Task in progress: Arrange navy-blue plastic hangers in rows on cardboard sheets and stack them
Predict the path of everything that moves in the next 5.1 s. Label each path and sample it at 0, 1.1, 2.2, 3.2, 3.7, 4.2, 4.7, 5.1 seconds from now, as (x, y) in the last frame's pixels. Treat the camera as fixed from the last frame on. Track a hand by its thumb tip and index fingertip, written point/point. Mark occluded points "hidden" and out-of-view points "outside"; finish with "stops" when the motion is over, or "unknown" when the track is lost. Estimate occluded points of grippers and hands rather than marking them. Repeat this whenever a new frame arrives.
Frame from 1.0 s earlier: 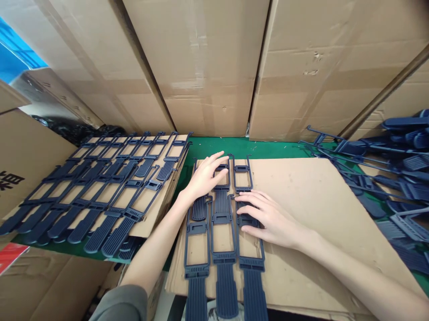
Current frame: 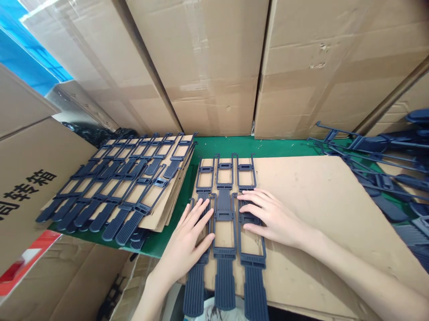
navy-blue plastic hanger: hidden hidden (370, 191) (368, 186) (370, 166) (349, 150) (302, 182) (292, 182)
left hand: (211, 234)/(217, 209) (248, 210)/(252, 186) unknown
right hand: (246, 225)/(243, 216) (261, 195)/(257, 194) (349, 165)/(348, 163) (353, 161)/(349, 161) (368, 149)/(360, 149) (356, 145)/(344, 144) (298, 167)/(294, 168) (297, 169)/(294, 171)

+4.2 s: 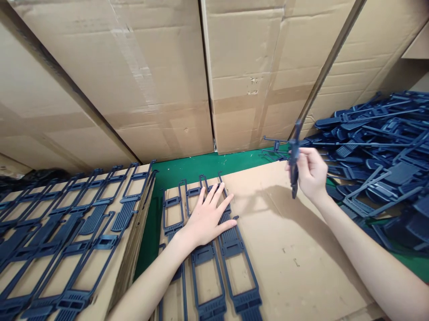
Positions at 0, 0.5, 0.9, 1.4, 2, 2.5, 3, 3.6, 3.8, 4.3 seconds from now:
navy-blue plastic hanger: (295, 160) (270, 193) (262, 195) (268, 194) (258, 202) (254, 201) (248, 203) (246, 205) (245, 205) (239, 201)
right hand: (298, 156)/(290, 155) (263, 179)/(260, 180) (263, 181)/(261, 184) (266, 179)/(264, 179) (256, 187)/(248, 192) (254, 189)/(245, 191) (250, 193)/(241, 194) stops

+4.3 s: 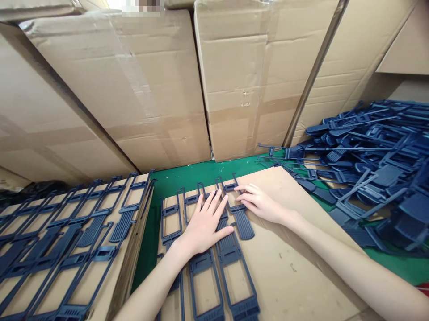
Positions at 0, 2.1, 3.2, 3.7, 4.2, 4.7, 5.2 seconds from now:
navy-blue plastic hanger: hidden (316, 188) (271, 214) (266, 215) (272, 201) (265, 228) (273, 275)
right hand: (244, 199)/(238, 203) (305, 175)/(302, 170) (260, 198)/(253, 194) (262, 193)/(249, 187) (268, 183)/(259, 183) (257, 207)/(253, 202) (258, 249)/(247, 242)

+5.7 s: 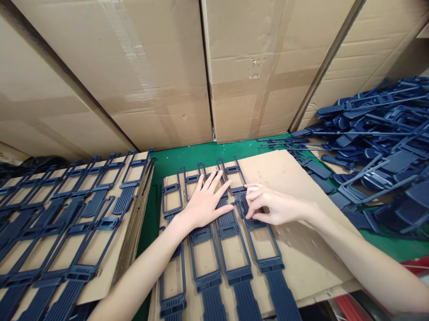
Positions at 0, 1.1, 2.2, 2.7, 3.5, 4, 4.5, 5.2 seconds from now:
navy-blue plastic hanger: (267, 252) (277, 255) (269, 247) (275, 244) (275, 245) (264, 247) stops
right hand: (254, 215)/(249, 224) (258, 238)/(247, 218) (254, 221)/(249, 220) (259, 222)/(251, 218) (258, 199)/(254, 199) (255, 202)/(253, 196) (256, 202)/(254, 204) (300, 157)/(310, 148)

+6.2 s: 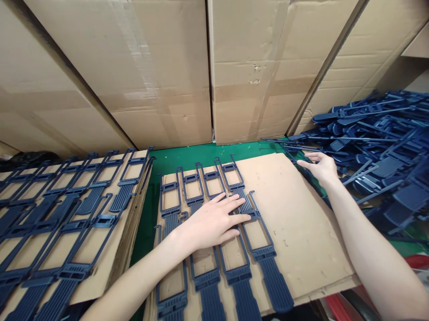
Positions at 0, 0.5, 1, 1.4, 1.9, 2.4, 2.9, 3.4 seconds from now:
navy-blue plastic hanger: (312, 177) (293, 161) (275, 159) (272, 170) (266, 179) (266, 178) (263, 180) (260, 180)
right hand: (298, 161)/(305, 158) (291, 158)/(292, 155) (284, 157)/(274, 156) (271, 164)/(266, 160) (267, 168)/(269, 167) (268, 169)/(270, 168) (266, 173)/(266, 174) (263, 174)/(262, 174)

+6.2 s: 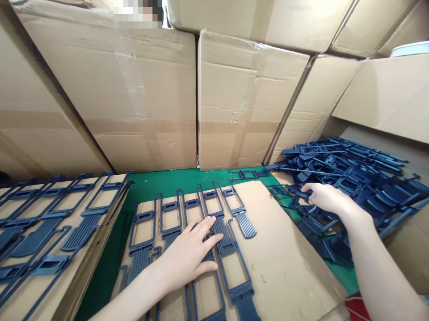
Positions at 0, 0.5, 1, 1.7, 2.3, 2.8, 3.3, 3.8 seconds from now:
navy-blue plastic hanger: hidden (313, 182) (288, 181) (268, 203) (265, 204) (263, 204) stops
left hand: (217, 269)/(223, 238) (215, 271)/(224, 238) (220, 280)/(224, 240) (222, 280)/(224, 242) (225, 280)/(224, 243) (221, 278)/(223, 240) (217, 276)/(224, 240) (216, 275)/(224, 240)

